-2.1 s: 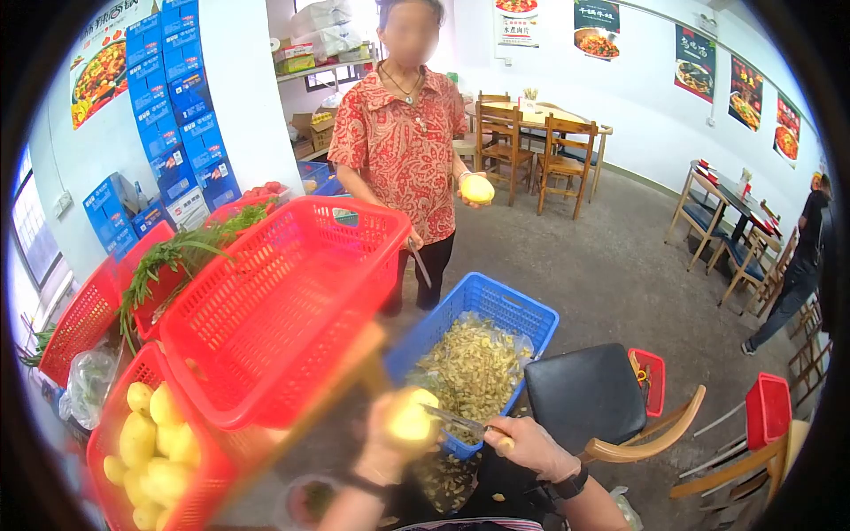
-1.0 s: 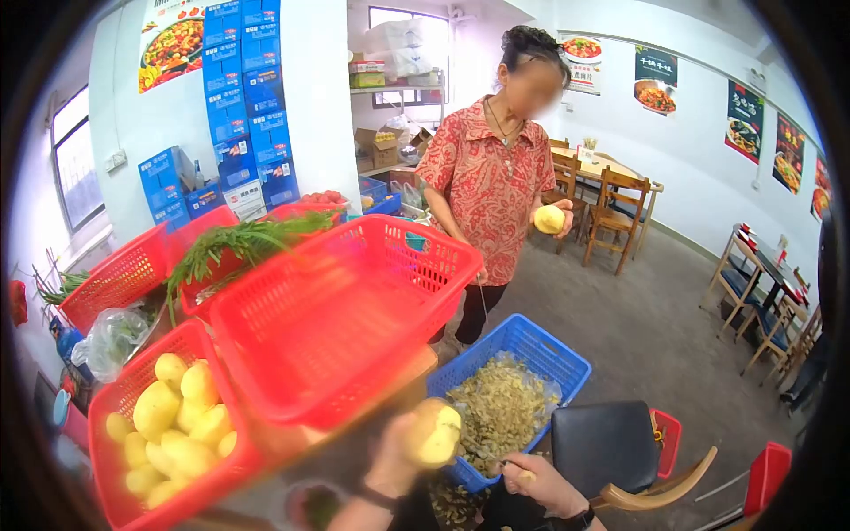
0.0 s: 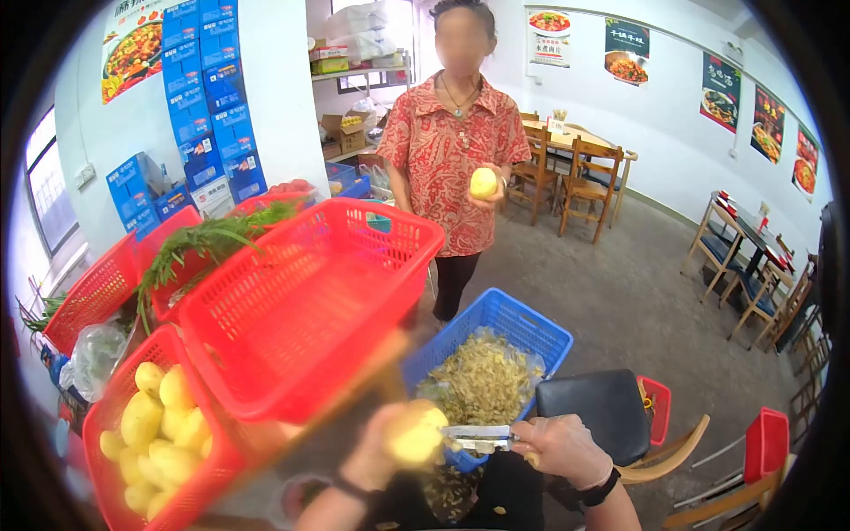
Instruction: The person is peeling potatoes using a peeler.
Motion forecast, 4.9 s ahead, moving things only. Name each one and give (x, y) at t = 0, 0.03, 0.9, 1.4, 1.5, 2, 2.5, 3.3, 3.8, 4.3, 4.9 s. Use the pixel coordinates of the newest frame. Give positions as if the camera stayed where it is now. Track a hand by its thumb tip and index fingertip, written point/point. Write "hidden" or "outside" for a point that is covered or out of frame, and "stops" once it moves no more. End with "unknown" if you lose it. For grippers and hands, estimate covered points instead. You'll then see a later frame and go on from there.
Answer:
partly peeled yellow potato: (417, 434) (417, 433) (423, 418) (420, 413) (422, 412) (428, 412) (425, 415) (435, 414) (422, 410) (427, 424) (429, 421)
metal peeler with wooden handle: (491, 438) (491, 437) (487, 437) (479, 447) (479, 445) (495, 421) (470, 415) (476, 411) (459, 426) (489, 404) (477, 415)
left hand: (389, 399)/(430, 410) (391, 399)/(432, 412) (397, 388)/(439, 398) (399, 384)/(428, 383) (399, 385)/(428, 384) (395, 383)/(433, 385) (402, 392)/(436, 387) (416, 397)/(436, 391) (401, 401)/(422, 389) (401, 412)/(439, 400) (402, 401)/(440, 400)
right hand: (515, 444)/(518, 433) (512, 446)/(514, 434) (496, 441)/(492, 439) (498, 459)/(507, 452) (497, 460)/(508, 452) (493, 429)/(486, 433) (492, 416)/(498, 415) (486, 434)/(495, 430) (482, 437)/(487, 431) (496, 422)/(502, 419) (491, 437)/(498, 433)

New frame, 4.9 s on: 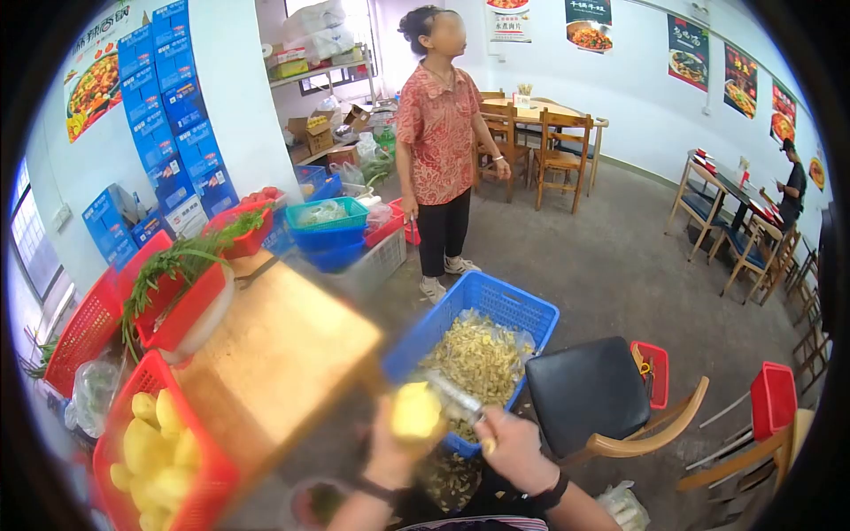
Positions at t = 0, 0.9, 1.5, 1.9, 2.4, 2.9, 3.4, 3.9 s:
partly peeled yellow potato: (416, 413) (416, 424) (428, 429) stops
metal peeler with wooden handle: (462, 402) (452, 414) (497, 388) (457, 411) (456, 400) (476, 382) (482, 388) (469, 394)
left hand: (385, 396)/(425, 390) (389, 404)/(418, 394) (413, 432)/(427, 406) (432, 431)/(431, 395) (437, 436)/(421, 398) (442, 439)/(425, 400) stops
right hand: (479, 422)/(486, 418) (477, 416)/(481, 413) (502, 410)/(508, 405) (480, 422)/(489, 418) (480, 412)/(493, 412) (483, 403)/(494, 404) (485, 408)/(498, 409) (488, 411)/(497, 411)

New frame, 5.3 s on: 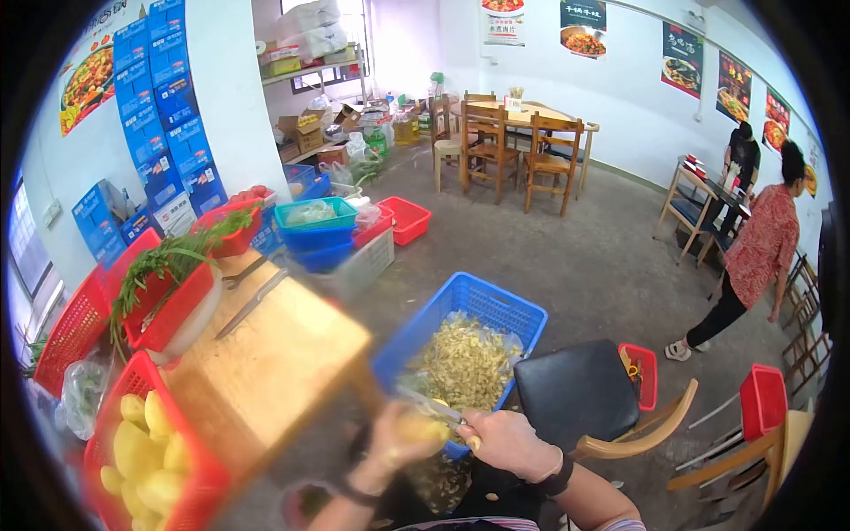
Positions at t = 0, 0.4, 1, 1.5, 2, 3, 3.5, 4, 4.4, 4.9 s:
metal peeler with wooden handle: (442, 413) (451, 425) (443, 424) (433, 422) (480, 412) (467, 404) (453, 405) (458, 413) (432, 441) (457, 399)
left hand: (440, 441)/(420, 406) (436, 441)/(417, 407) (434, 443)/(420, 402) (423, 438)/(412, 410) (398, 422)/(418, 409) (396, 402)/(418, 404) (393, 406)/(418, 405) (384, 403)/(424, 397) (395, 400)/(422, 395) (393, 403)/(420, 395)
right hand: (461, 427)/(470, 422) (468, 430)/(475, 426) (460, 431)/(465, 429) (464, 429)/(475, 425) (476, 413)/(481, 414) (474, 425)/(485, 420) (468, 426)/(475, 420) (470, 425)/(475, 420) (452, 447)/(462, 441) (476, 423)/(488, 419)

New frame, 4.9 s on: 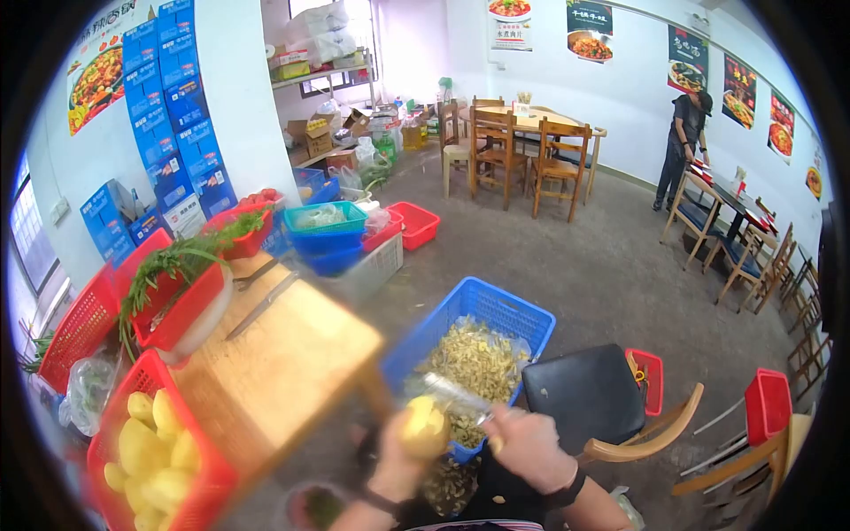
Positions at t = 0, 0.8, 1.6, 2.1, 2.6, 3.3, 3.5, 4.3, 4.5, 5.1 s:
partly peeled yellow potato: (424, 426) (421, 422) (424, 429) (426, 432) (426, 420) (416, 434) (414, 428) (419, 418) stops
metal peeler with wooden handle: (467, 401) (442, 432) (453, 410) (456, 413) (452, 429) (451, 421) (469, 399) (471, 399) (435, 428) (442, 415)
left hand: (404, 404)/(430, 398) (396, 405)/(425, 400) (400, 412)/(428, 400) (429, 439)/(433, 409) (442, 451)/(424, 395) (400, 424)/(426, 409) (397, 427)/(426, 409) (391, 399)/(422, 392) stops
right hand: (486, 425)/(497, 421) (467, 444)/(477, 439) (473, 427)/(482, 425) (482, 423)/(487, 418) (481, 429)/(490, 424) (468, 430)/(473, 425) (477, 417)/(483, 411) (477, 420)/(484, 418) (456, 434)/(466, 430) (461, 427)/(472, 424)

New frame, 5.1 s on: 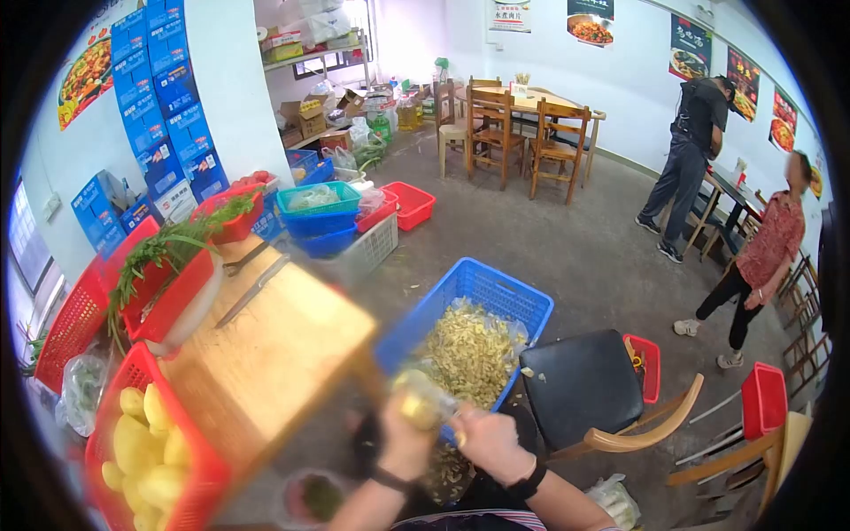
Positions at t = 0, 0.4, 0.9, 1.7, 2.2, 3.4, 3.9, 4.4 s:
partly peeled yellow potato: (417, 400) (418, 402) (418, 405) (414, 408) (407, 411) (409, 411) (410, 427) (410, 410)
metal peeler with wooden handle: (440, 402) (454, 385) (445, 398) (453, 392) (463, 379) (453, 406) (481, 379) (463, 398)
left hand: (391, 387)/(412, 378) (391, 385)/(412, 376) (389, 384)/(418, 374) (382, 391)/(419, 387) (373, 390)/(417, 387) (383, 411)/(411, 393) (384, 419)/(410, 397) (374, 391)/(419, 383)
right hand: (459, 415)/(470, 412) (460, 407)/(472, 404) (455, 413)/(465, 410) (468, 396)/(476, 393) (471, 395)/(480, 393) (471, 412)/(478, 409) (484, 405)/(490, 397) (482, 417)/(488, 412)

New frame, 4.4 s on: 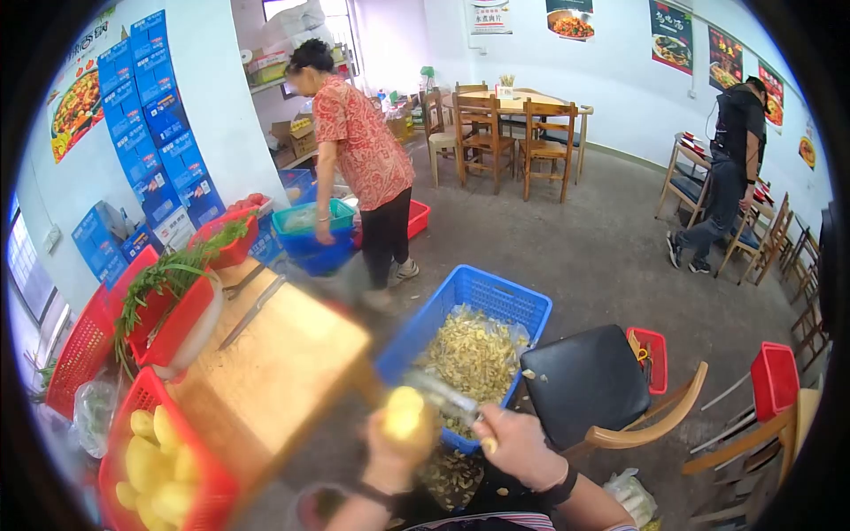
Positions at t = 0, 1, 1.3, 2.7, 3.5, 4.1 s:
partly peeled yellow potato: (408, 418) (408, 417) (424, 428) (409, 421) (417, 403) (431, 445)
metal peeler with wooden handle: (457, 404) (471, 393) (449, 418) (457, 398) (458, 406) (463, 409)
left hand: (371, 401)/(416, 392) (384, 401)/(421, 397) (396, 406)/(430, 405) (397, 406)/(423, 398) (397, 398)/(412, 384) (414, 444)/(442, 414)
right hand: (477, 422)/(483, 416) (482, 411)/(488, 411) (465, 433)/(472, 427) (468, 423)/(479, 417) (459, 419)/(449, 425) (460, 446)/(443, 394)

